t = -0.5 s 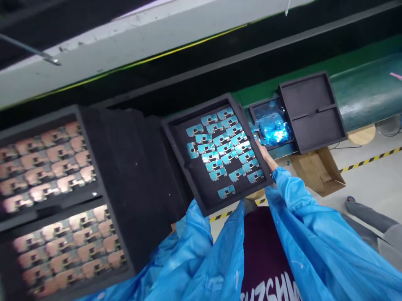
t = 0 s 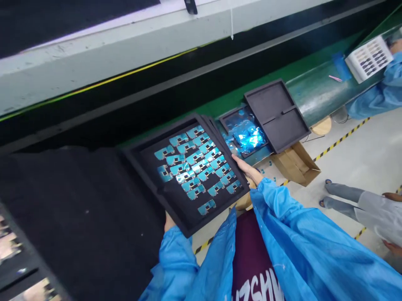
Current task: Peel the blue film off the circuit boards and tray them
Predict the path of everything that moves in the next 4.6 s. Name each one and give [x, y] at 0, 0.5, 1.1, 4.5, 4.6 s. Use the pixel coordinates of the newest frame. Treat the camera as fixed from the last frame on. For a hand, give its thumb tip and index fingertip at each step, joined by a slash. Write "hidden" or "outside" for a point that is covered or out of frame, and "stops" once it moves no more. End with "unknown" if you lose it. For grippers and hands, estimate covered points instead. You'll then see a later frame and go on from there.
black foam tray stack with blue-filmed boards: hidden hidden [191, 173] [203, 179] [203, 179]
black two-compartment foam tray: [277, 115] [277, 116] [298, 101] [278, 119] [278, 119]
small circuit board: [216, 189] [216, 189] [216, 189] [258, 173] [258, 175]

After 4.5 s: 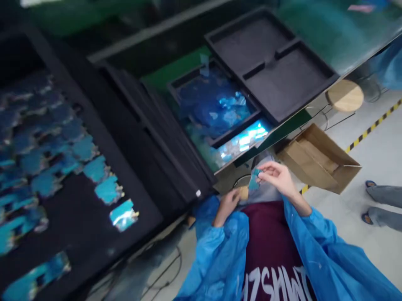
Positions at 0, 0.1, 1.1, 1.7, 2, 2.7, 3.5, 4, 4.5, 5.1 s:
black two-compartment foam tray: [271, 63] [271, 63] [271, 63] [271, 63] [271, 63] [271, 63] [271, 63] [271, 63] [269, 71] [294, 66]
small circuit board: [254, 180] [252, 185] [244, 184] [250, 182] [253, 180] [244, 174] [262, 107] [263, 110] [248, 104] [248, 104]
right hand: [258, 183]/[257, 177] [256, 181]/[255, 175] [251, 178]/[242, 178] [259, 185]/[249, 185] [267, 187]/[257, 190] [239, 126]/[234, 122] [272, 118]/[268, 109] [278, 113]/[270, 104] [299, 119]/[290, 111] [272, 122]/[267, 116]

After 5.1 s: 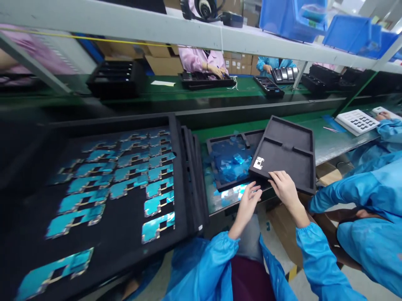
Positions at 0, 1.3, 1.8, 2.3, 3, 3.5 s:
black two-compartment foam tray: [286, 152] [283, 153] [277, 152] [274, 155] stops
small circuit board: [158, 227] [158, 227] [158, 227] [158, 227] [167, 226] [127, 227]
left hand: [262, 189]/[256, 182] [269, 189]/[265, 185] [251, 282]/[260, 266] [157, 227]/[161, 217] [170, 227]/[173, 219] [132, 240]/[120, 238]
right hand: [270, 179]/[267, 174] [307, 185]/[308, 178] [306, 166]/[310, 167] unknown

